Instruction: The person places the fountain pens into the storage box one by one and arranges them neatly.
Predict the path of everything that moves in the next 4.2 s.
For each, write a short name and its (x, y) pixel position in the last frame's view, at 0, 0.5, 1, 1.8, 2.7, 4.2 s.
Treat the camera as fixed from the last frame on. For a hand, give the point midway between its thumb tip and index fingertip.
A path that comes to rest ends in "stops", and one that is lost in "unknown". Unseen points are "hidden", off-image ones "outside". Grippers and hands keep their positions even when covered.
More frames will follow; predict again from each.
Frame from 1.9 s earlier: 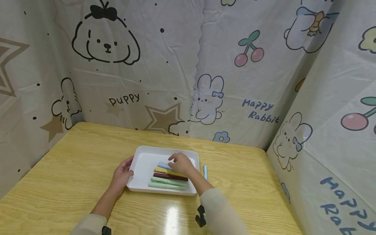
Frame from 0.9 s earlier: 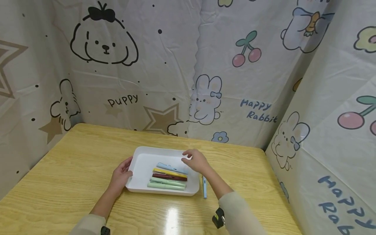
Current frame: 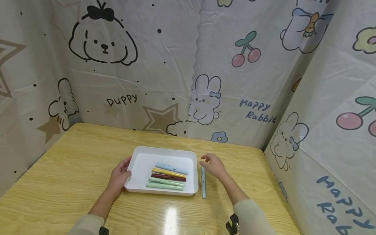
light blue fountain pen: (204, 181) (204, 181) (204, 181) (205, 181) (211, 178) (207, 163)
right hand: (200, 159) (205, 166) (204, 169) (202, 171) (206, 174) (202, 160)

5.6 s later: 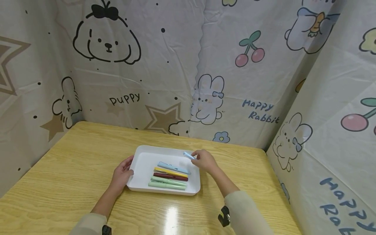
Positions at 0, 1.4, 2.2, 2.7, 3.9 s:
light blue fountain pen: (196, 160) (183, 160) (177, 161) stops
right hand: (191, 158) (179, 158) (172, 159) stops

